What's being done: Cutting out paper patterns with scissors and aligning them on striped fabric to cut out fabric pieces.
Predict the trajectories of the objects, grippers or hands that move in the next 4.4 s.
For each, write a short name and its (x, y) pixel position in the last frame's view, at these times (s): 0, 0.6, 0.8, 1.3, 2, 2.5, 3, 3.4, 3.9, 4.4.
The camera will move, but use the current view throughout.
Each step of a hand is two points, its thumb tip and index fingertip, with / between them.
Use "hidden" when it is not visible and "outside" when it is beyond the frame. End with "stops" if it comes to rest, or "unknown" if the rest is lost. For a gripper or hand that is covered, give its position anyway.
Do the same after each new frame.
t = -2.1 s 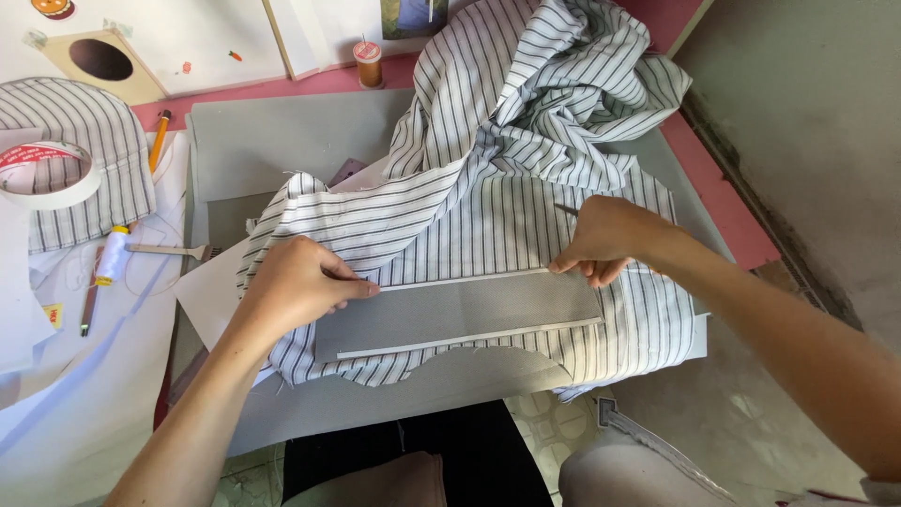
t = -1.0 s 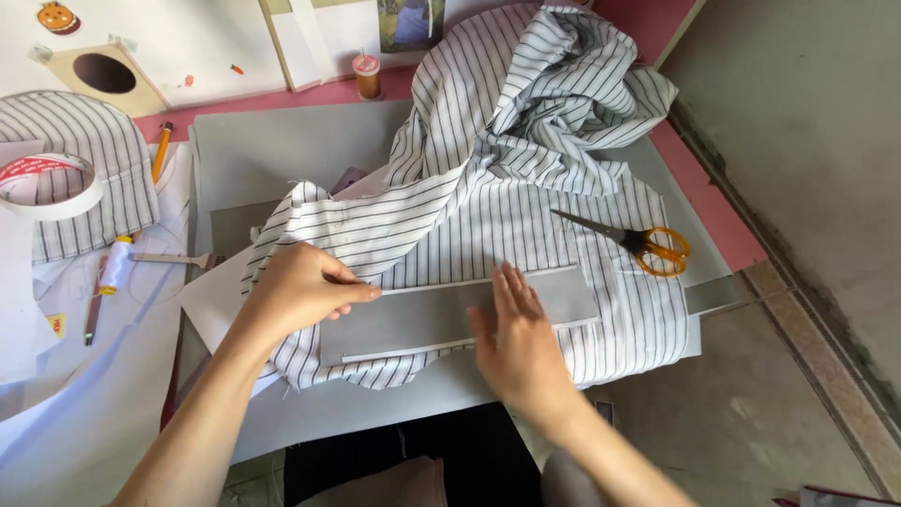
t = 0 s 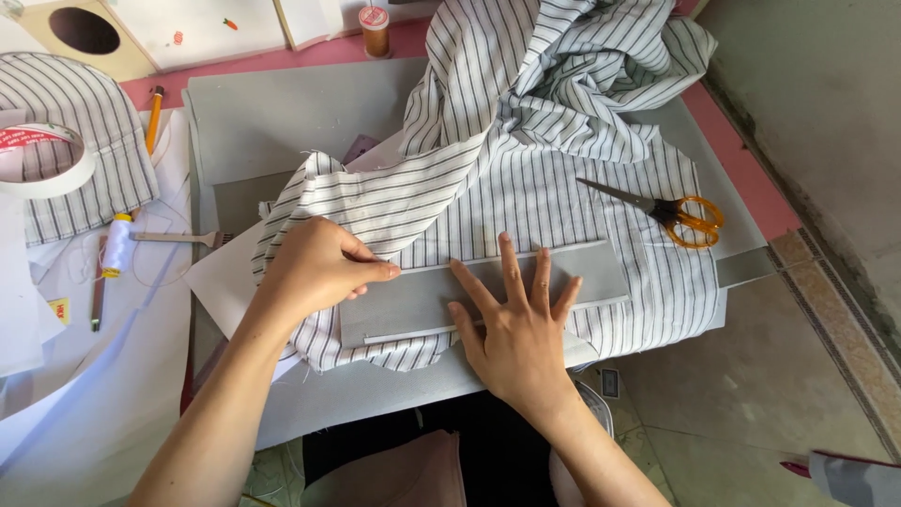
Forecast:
left hand: (388, 276)/(381, 269) (396, 272)/(379, 283) (394, 273)/(376, 283) (393, 273)/(374, 286) (331, 263)/(287, 303) (412, 320)/(404, 279) (414, 321)/(406, 278) (428, 342)/(409, 278) (311, 321)/(315, 279) (248, 155)/(251, 155)
right hand: (453, 308)/(455, 265) (434, 318)/(435, 266) (432, 316)/(436, 266) (430, 322)/(425, 266) (434, 324)/(426, 266) (459, 315)/(490, 247) (559, 287)/(599, 223) (501, 300)/(524, 234) (688, 225)/(686, 191) (676, 240)/(674, 199)

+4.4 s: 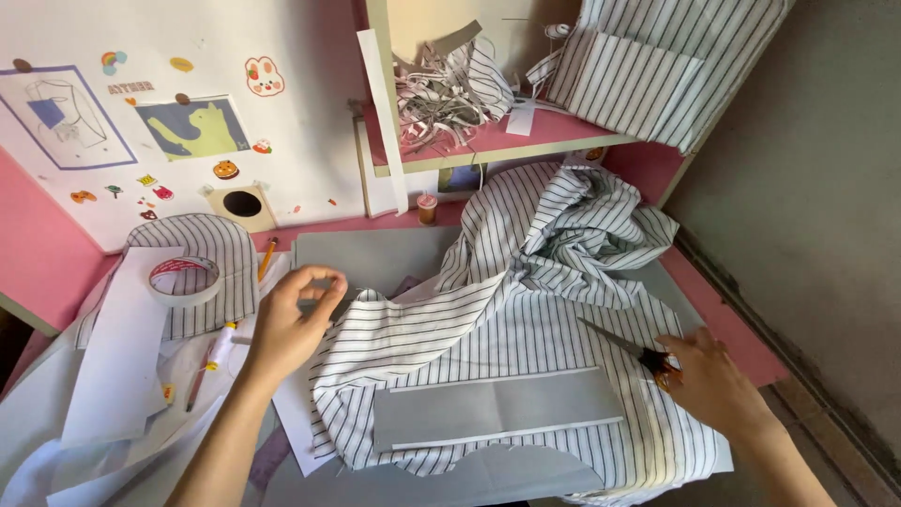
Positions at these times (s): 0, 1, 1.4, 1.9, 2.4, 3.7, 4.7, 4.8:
orange-handled scissors: (650, 359) (543, 329) (465, 323) (469, 326) (598, 353) (459, 395) (463, 236) (463, 233)
grey rectangular pattern strip: (497, 408) (497, 408) (497, 408) (497, 408) (497, 408) (499, 404) (463, 260) (462, 259)
long white tape strip: (384, 120) (386, 149) (380, 149) (385, 164) (384, 167) (386, 165) (385, 152) (386, 151)
left hand: (342, 285)/(342, 286) (416, 245)/(414, 241) (401, 262)/(399, 243) (393, 261)/(390, 233) (393, 252)/(395, 245) (392, 255)/(397, 246) (401, 273)/(398, 245) (402, 272)/(398, 244)
right hand: (665, 375)/(660, 339) (537, 341)/(539, 311) (450, 342)/(455, 319) (458, 341)/(458, 315) (583, 373)/(570, 336) (467, 426)/(447, 386) (467, 260)/(446, 230) (468, 258)/(447, 226)

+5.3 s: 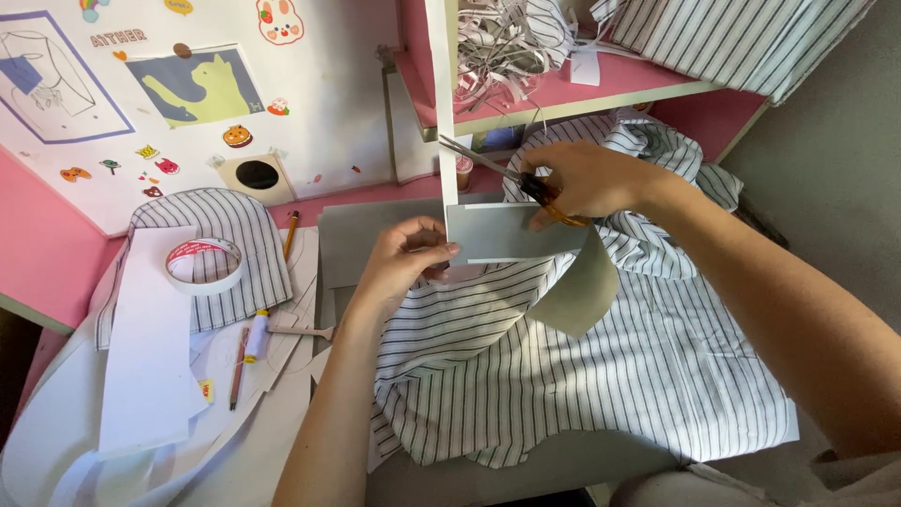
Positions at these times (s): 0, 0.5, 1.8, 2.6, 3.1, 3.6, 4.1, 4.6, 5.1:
orange-handled scissors: (529, 184) (535, 272) (523, 210) (537, 232) (660, 382) (623, 404) (669, 350) outside outside
grey rectangular pattern strip: (563, 242) (592, 352) (592, 352) (592, 352) (592, 352) (567, 414) (558, 411) (570, 435) (570, 435)
long white tape strip: (445, 113) (446, 134) (448, 133) (445, 97) (445, 97) (445, 97) (445, 97) (445, 97) hidden
short white tape piece: hidden hidden hidden (455, 242) (498, 209) (471, 292) (413, 334) (516, 432) (549, 472)
left hand: (460, 249)/(451, 234) (448, 234)/(443, 234) (446, 229)/(442, 234) (457, 251)/(448, 248) (488, 320)/(493, 224) (495, 405)/(469, 294) (435, 418)/(410, 342) (512, 451)/(511, 436) (558, 494)/(529, 444)
right hand: (532, 231)/(522, 191) (545, 314)/(525, 282) (526, 245)/(521, 219) (539, 274)/(533, 236) (643, 434)/(650, 401) (611, 436)/(621, 382) (654, 374)/(675, 342) outside/(587, 500) outside

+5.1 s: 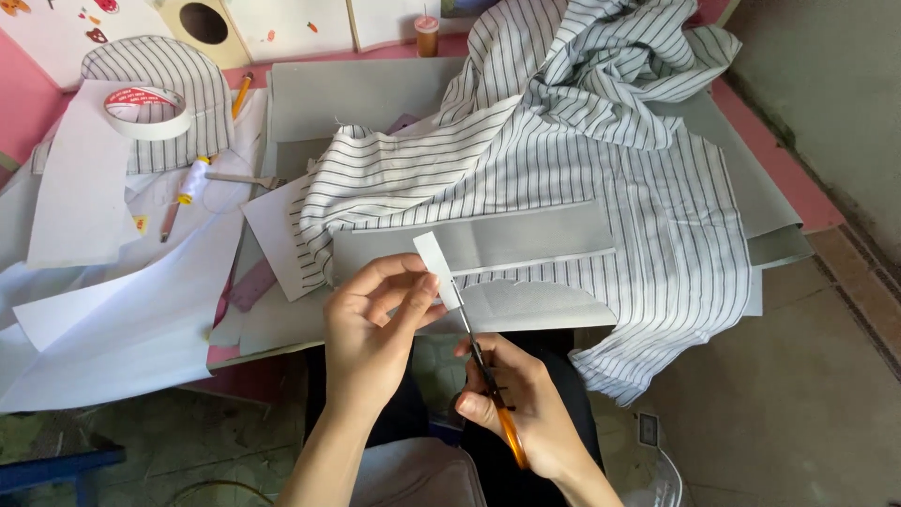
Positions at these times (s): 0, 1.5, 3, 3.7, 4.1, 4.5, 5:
orange-handled scissors: (484, 373) (472, 364) (460, 367) (461, 366) (459, 366) (474, 350) (554, 336)
short white tape piece: (438, 270) (435, 285) (432, 302) (434, 310) (429, 311) (435, 295) (485, 137)
short narrow white tape sliver: hidden hidden hidden hidden (438, 301) (456, 314) (531, 293)
left hand: (440, 287)/(422, 247) (434, 297)/(419, 252) (422, 291)/(419, 288) (428, 300)/(426, 294) (424, 299)/(425, 292) (428, 302)/(428, 303) (490, 275)/(476, 152)
right hand: (456, 398)/(455, 362) (438, 388)/(451, 371) (441, 398)/(437, 378) (428, 392)/(440, 367) (422, 393)/(440, 371) (432, 387)/(469, 337) (519, 379)/(540, 322)

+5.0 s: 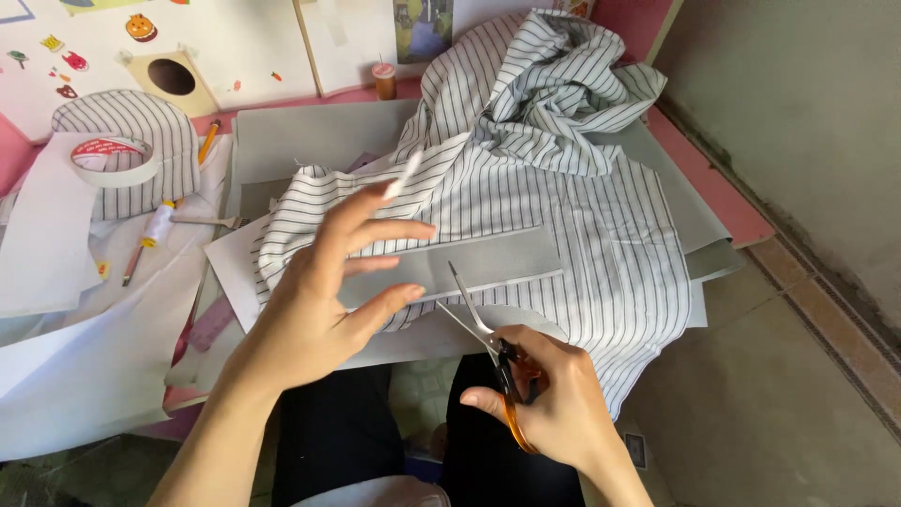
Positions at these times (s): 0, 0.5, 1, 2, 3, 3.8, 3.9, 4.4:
orange-handled scissors: (498, 355) (555, 356) (540, 342) (561, 319) (552, 312) (548, 326) stops
short white tape piece: (403, 176) (555, 191) (608, 160) (612, 165) (588, 165) (603, 177) (602, 184) (594, 183)
short narrow white tape sliver: (476, 315) (543, 299) (563, 244) (563, 242) (558, 240) (572, 242) (570, 247) (568, 252)
left hand: (420, 300)/(392, 190) (535, 280)/(545, 192) (557, 249)/(601, 164) (555, 241)/(601, 171) (551, 221)/(586, 171) (565, 259)/(602, 183) (556, 263)/(601, 186) (562, 249)/(592, 187)
right hand: (464, 398)/(488, 343) (526, 404)/(544, 349) (516, 375)/(539, 309) (536, 346)/(570, 296) (530, 340)/(562, 292) (528, 350)/(552, 300) stops

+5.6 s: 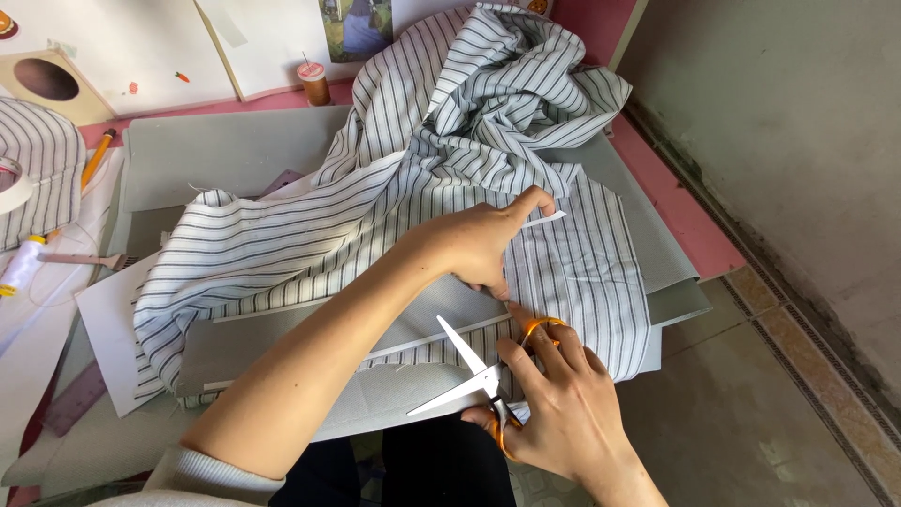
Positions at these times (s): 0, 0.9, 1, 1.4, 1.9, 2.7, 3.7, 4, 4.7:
orange-handled scissors: (490, 380) (484, 381) (485, 383) (488, 390) (495, 396) (401, 371) outside outside outside
short white tape piece: (545, 220) (529, 198) (522, 199) (491, 206) (405, 231) outside (101, 480) (140, 469) (127, 485)
left hand: (491, 297)/(543, 223) (482, 252)/(518, 189) (479, 244)/(513, 177) (512, 299)/(488, 208) (408, 290)/(396, 250) outside outside/(14, 468) (125, 498)/(53, 474) outside/(32, 499)
right hand: (463, 409)/(503, 349) (459, 410)/(497, 353) (459, 412)/(497, 355) (465, 416)/(503, 364) (464, 436)/(493, 364) (361, 434)/(422, 357) outside outside outside

